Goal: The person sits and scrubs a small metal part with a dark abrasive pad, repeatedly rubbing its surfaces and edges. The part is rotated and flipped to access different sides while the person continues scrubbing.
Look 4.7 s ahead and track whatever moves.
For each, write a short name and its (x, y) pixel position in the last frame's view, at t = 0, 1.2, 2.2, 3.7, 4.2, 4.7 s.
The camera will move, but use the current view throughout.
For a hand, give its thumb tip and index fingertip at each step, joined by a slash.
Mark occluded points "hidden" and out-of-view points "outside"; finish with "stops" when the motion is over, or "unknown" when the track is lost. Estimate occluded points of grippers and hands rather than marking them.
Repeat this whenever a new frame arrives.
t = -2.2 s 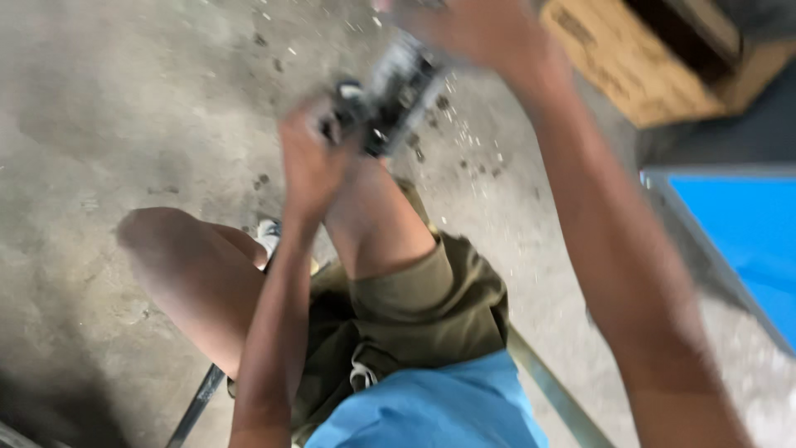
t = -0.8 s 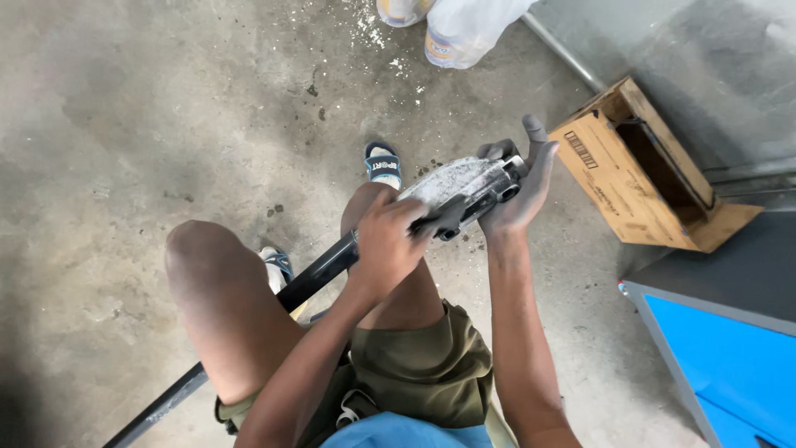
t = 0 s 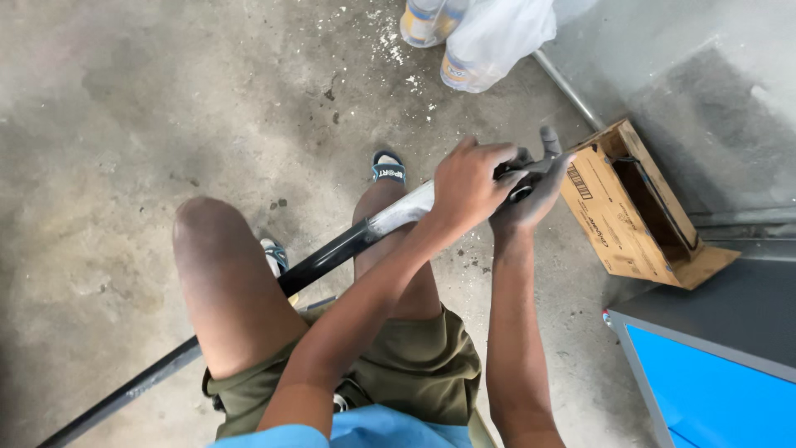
long black rail with grey metal mounting end: (388, 219) (394, 219) (392, 222) (439, 206) (403, 211) (393, 214)
folded tan and grey sandpaper: (512, 165) (517, 171) (521, 167) (409, 165) (391, 159) (357, 161)
left hand: (509, 179)/(504, 158) (520, 185)/(510, 163) (523, 186)/(505, 168) (417, 177)/(419, 169) (401, 170)/(404, 160) (361, 162)/(367, 155)
right hand: (575, 154)/(545, 130) (577, 151)/(549, 126) (583, 156)/(551, 133) (445, 177)/(460, 164) unknown

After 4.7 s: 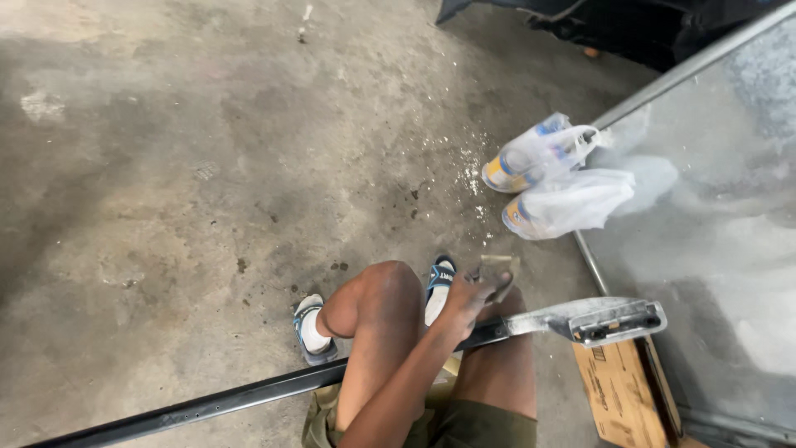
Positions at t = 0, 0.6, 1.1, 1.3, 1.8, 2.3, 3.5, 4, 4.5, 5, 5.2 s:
long black rail with grey metal mounting end: (516, 326) (505, 325) (498, 337) (497, 337) (500, 337) (500, 333) (495, 328) (496, 330) (495, 330) (487, 328) (511, 332)
folded tan and grey sandpaper: (498, 273) (494, 292) (474, 315) (452, 315) (438, 312) (470, 307) (476, 295) (477, 294) (474, 291) (477, 291) (475, 303)
left hand: (507, 276)/(502, 270) (489, 291)/(490, 285) (473, 315)/(476, 315) (448, 317)/(452, 313) (435, 315)/(436, 308) (462, 303)/(469, 308) (470, 288)/(479, 296) (472, 291)/(479, 297) (468, 287)/(477, 294) (475, 293)/(476, 297) (469, 301)/(470, 301)
right hand: (578, 418)/(582, 414) (672, 417)/(674, 405) (652, 323)/(632, 306) (645, 327)/(622, 309) (660, 338)/(617, 321) (606, 338)/(583, 338) (581, 331)/(585, 272) (634, 322)/(637, 265) (552, 342)/(546, 290) (657, 292)/(678, 262) (626, 339)/(653, 328)

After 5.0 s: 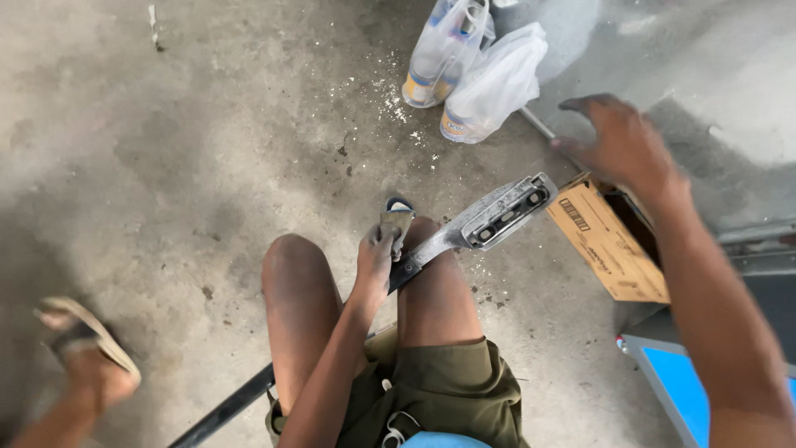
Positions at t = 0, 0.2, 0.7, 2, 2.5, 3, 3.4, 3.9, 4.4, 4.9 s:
long black rail with grey metal mounting end: (419, 256) (422, 255) (362, 271) (428, 251) (437, 252) (442, 254) (442, 254) (442, 251) (441, 247) (441, 239)
folded tan and grey sandpaper: (396, 227) (394, 239) hidden (564, 220) (580, 208) (587, 207) (586, 220) (574, 214) (519, 266) (511, 259)
left hand: (394, 228)/(397, 233) (387, 240)/(388, 240) (355, 239)/(352, 247) (434, 263)/(421, 238) (441, 263)/(435, 240) (442, 265)/(435, 244) (443, 265)/(435, 243) (445, 259)/(435, 240) (442, 255)/(434, 234) (446, 251)/(435, 229)
right hand: (548, 150)/(560, 107) (524, 214)/(544, 192) (433, 285)/(449, 258) (549, 199)/(560, 198) (559, 205)/(573, 203) (566, 206)/(576, 204) (560, 218)/(572, 213) (550, 213)/(562, 208) (505, 240)/(524, 236) (512, 231)/(539, 219)

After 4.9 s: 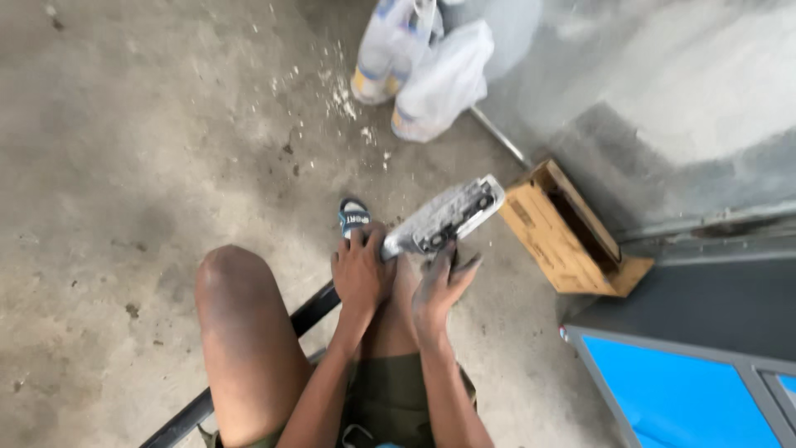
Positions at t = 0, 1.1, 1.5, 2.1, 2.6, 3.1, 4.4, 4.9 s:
long black rail with grey metal mounting end: (389, 246) (377, 254) (377, 254) (377, 254) (377, 254) (377, 254) (362, 265) (358, 275)
folded tan and grey sandpaper: (460, 265) (499, 289) (488, 280) (480, 276) (465, 285) (444, 280) (441, 209) (437, 230)
dark grey abrasive pad: hidden hidden (351, 206) (344, 184) (415, 249) (349, 232) hidden hidden
left hand: (395, 259)/(383, 236) (370, 181)/(373, 187) (372, 190)/(373, 190) (367, 172)/(363, 181) (419, 227)/(426, 244) (333, 210)/(366, 236) (445, 221)/(443, 203) (447, 239)/(437, 222)
right hand: (461, 237)/(488, 223) (494, 276)/(498, 279) (481, 274)/(483, 274) (486, 272)/(484, 256) (444, 284)/(446, 280) (425, 282)/(430, 278) (510, 194)/(494, 181) (519, 219)/(498, 200)

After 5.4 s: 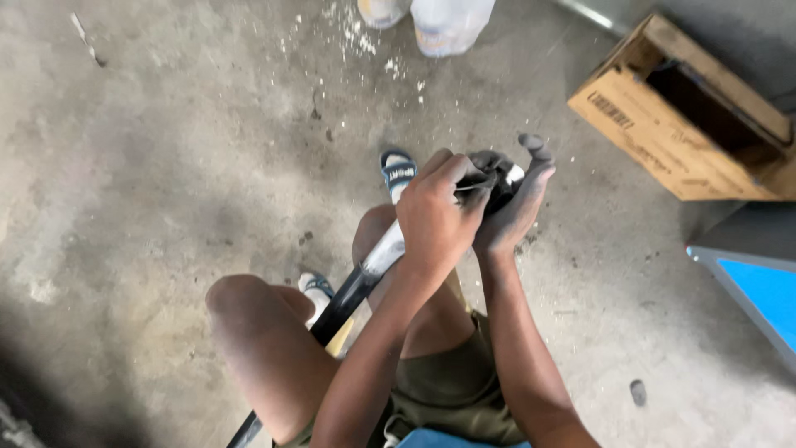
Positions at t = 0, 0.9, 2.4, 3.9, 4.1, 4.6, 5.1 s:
long black rail with grey metal mounting end: (381, 255) (379, 253) (374, 257) (382, 252) (366, 261) (365, 258) (374, 256)
folded tan and grey sandpaper: (470, 184) (451, 174) (442, 154) (462, 154) (421, 202) (424, 197) (447, 158)
left hand: (480, 195)/(466, 181) (468, 184)/(442, 184) (458, 169)/(445, 164) (475, 171)/(445, 141) (448, 199)/(424, 189) (450, 193)/(425, 172) (473, 165)/(443, 156)
right hand: (556, 168)/(525, 137) (550, 160)/(519, 129) (564, 149)/(521, 95) (562, 128)/(533, 92) (558, 128)/(526, 89) (551, 135)/(519, 98) (547, 131)/(515, 93)

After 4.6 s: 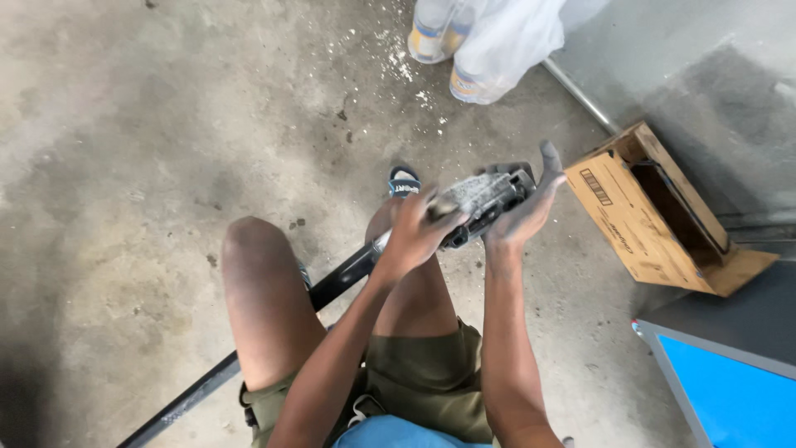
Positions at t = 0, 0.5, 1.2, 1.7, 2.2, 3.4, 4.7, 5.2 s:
long black rail with grey metal mounting end: (379, 244) (389, 244) (411, 235) (436, 226) (430, 236) (408, 224) (394, 238) (381, 234)
folded tan and grey sandpaper: (440, 209) (473, 181) (446, 277) (436, 252) (429, 257) (415, 241) (455, 248) (412, 238)
left hand: (464, 212)/(447, 189) (493, 192)/(469, 178) (432, 262)/(427, 261) (426, 219)/(420, 208) (451, 174)/(450, 194) (450, 135)/(459, 165) (459, 157)/(464, 170) (430, 140)/(436, 161)
right hand: (566, 183)/(543, 150) (564, 180)/(541, 145) (471, 280)/(468, 264) (461, 236)/(457, 231) (441, 256)/(433, 225) (443, 209)/(462, 194) (467, 237)/(466, 242) (415, 223)/(423, 228)

